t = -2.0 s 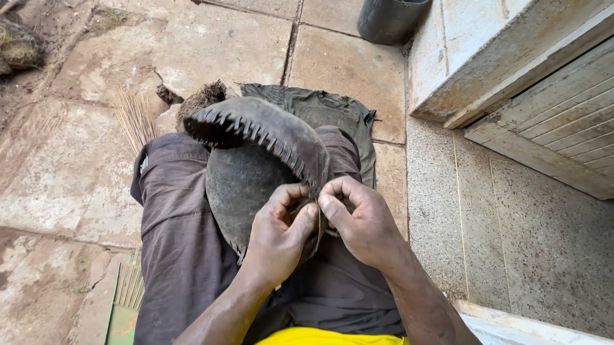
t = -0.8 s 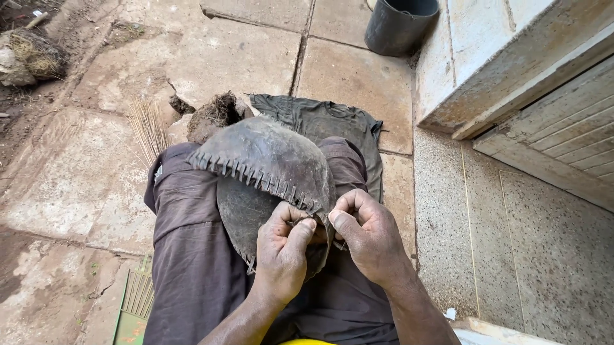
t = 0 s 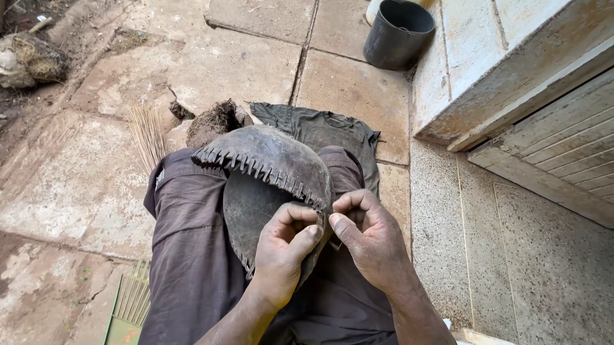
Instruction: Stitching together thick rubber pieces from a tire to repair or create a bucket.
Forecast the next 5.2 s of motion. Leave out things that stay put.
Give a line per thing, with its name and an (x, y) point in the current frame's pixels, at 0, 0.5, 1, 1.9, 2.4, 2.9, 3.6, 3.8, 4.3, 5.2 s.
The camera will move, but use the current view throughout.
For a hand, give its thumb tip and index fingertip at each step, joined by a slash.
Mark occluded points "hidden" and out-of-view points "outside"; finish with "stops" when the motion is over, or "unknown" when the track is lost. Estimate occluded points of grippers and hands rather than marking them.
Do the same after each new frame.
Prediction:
left hand: (316, 234)/(315, 219) (326, 221)/(324, 218) (319, 217)/(317, 208) (302, 207)/(303, 199) (309, 222)/(300, 206) (301, 216)/(307, 217) (305, 222)/(304, 222) (305, 229)/(305, 226) (308, 232)/(306, 229) (297, 233)/(297, 232)
right hand: (334, 223)/(336, 211) (329, 238)/(329, 214) (346, 228)/(337, 223) (376, 201)/(371, 191) (340, 201)/(336, 216) (327, 226)/(321, 215) (331, 228)/(328, 225) (331, 229)/(332, 230) (331, 228)/(332, 233) (321, 246)/(324, 222)

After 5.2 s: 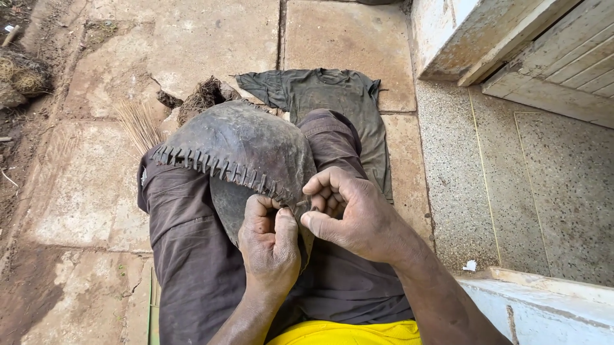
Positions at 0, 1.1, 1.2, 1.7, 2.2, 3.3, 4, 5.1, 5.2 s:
left hand: (285, 212)/(284, 211) (283, 215)/(284, 208) (283, 213)/(283, 208) (293, 203)/(298, 207) (286, 203)/(290, 211) (273, 206)/(268, 204) (283, 223)/(278, 214) (294, 207)/(298, 202) (292, 214)/(295, 214)
right hand: (310, 223)/(310, 197) (314, 205)/(319, 208) (319, 202)/(316, 186) (315, 191)/(313, 197) (313, 200)/(308, 200) (299, 223)/(300, 207) (308, 202)/(307, 205) (319, 193)/(317, 204) (314, 194)/(310, 203)

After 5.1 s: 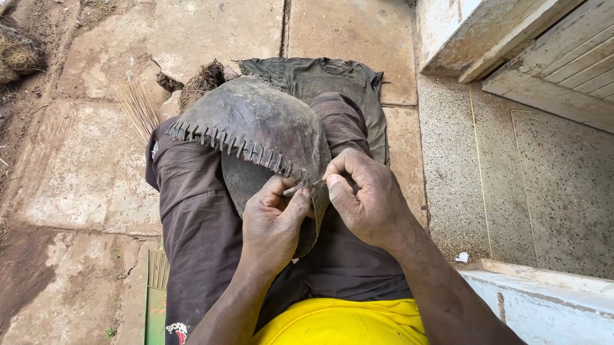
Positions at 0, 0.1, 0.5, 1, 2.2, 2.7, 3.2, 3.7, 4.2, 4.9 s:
left hand: (304, 191)/(308, 187) (301, 198)/(305, 197) (299, 201)/(298, 199) (303, 195)/(306, 190) (292, 203)/(290, 192) (303, 198)/(305, 190) (291, 195)/(296, 192) (288, 201)/(292, 187) (302, 199)/(309, 203) (302, 200)/(310, 204)
right hand: (333, 176)/(329, 188) (327, 177)/(323, 186) (325, 183)/(321, 188) (320, 179)/(315, 184) (326, 191)/(321, 190) (315, 203)/(308, 136) (321, 199)/(323, 196) (320, 185)/(318, 177) (329, 185)/(323, 180) (322, 197)/(316, 185)

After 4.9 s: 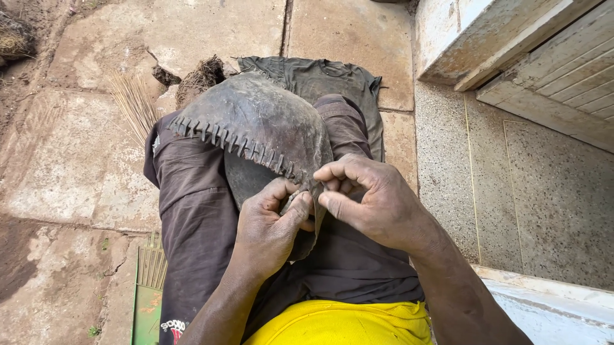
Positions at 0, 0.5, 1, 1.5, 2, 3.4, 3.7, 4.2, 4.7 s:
thin rubber lacing strip: (292, 199) (290, 202) (279, 218) (303, 214) (315, 196) (317, 197) (321, 194) (316, 193) (315, 192)
left hand: (304, 199)/(312, 204) (292, 208)/(296, 210) (281, 236)/(281, 236) (276, 209)/(302, 214) (296, 195)/(293, 183) (298, 191)/(294, 185) (293, 187)/(290, 188) (297, 187)/(296, 182) (294, 189)/(294, 188)
right hand: (327, 197)/(321, 185) (325, 192)/(326, 190) (306, 228)/(305, 182) (318, 184)/(318, 177) (316, 173)/(313, 179) (312, 183)/(310, 183) (323, 173)/(316, 170) (321, 172)/(318, 171) (319, 173)/(314, 178)

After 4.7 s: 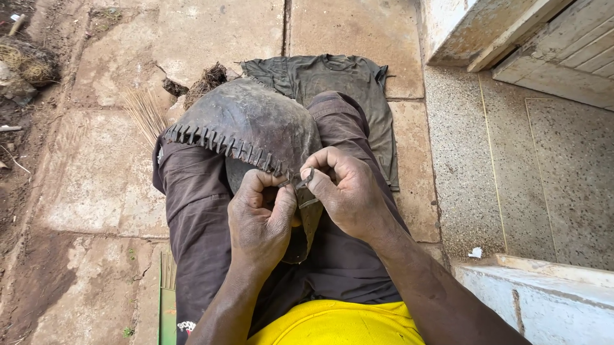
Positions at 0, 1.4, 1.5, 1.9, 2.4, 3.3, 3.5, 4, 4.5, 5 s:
thin rubber lacing strip: (306, 190) (287, 180) (288, 182) (322, 187) (303, 190) (301, 195) (298, 197) (298, 195) (299, 200) (311, 193)
right hand: (308, 171)/(305, 176) (296, 179)/(290, 171) (296, 179)/(291, 173) (306, 173)/(315, 165) (296, 173)/(299, 155) (300, 174)/(295, 153) (299, 174)/(298, 160) (301, 182)/(301, 180) (295, 202)/(298, 177) (315, 182)/(313, 178)

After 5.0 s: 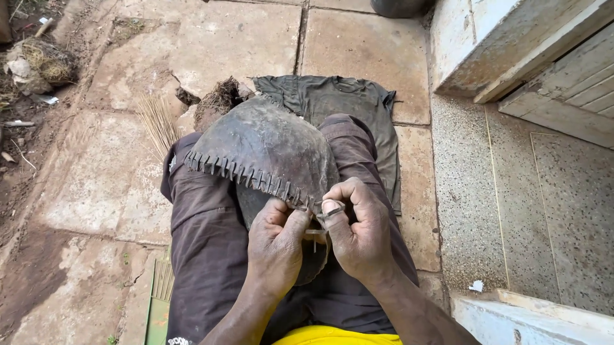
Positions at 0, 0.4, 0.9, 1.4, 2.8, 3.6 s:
thin rubber lacing strip: (324, 218) (328, 220) (338, 220) (318, 218) (334, 214) (333, 206)
left hand: (304, 212)/(308, 214) (311, 215)/(313, 202) (312, 212)/(317, 212) (303, 209)/(309, 202) (307, 207)/(310, 205) (299, 211)/(301, 206)
right hand: (329, 208)/(327, 203) (330, 207)/(329, 204) (340, 201)/(334, 203) (323, 211)/(324, 191) (329, 200)/(324, 186) (330, 201)/(326, 197)

